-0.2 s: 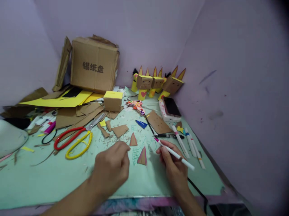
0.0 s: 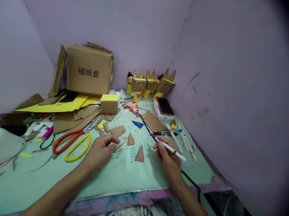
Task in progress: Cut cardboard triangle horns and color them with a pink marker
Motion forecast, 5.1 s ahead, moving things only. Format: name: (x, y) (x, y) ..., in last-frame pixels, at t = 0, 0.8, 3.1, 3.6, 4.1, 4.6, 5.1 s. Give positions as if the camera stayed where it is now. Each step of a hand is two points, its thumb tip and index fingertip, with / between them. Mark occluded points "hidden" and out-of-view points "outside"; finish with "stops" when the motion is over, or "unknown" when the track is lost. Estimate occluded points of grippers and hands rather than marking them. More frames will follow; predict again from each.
white marker with pink tip: (168, 148) (160, 131) (142, 133) (142, 131) (143, 130) stops
left hand: (117, 146)/(119, 144) (118, 159)/(130, 152) unknown
right hand: (160, 142)/(157, 138) (150, 130)/(146, 130) (135, 135)/(133, 138) (135, 134)/(133, 137) (135, 131)/(133, 134) (135, 129)/(134, 131) (136, 128)/(135, 130)

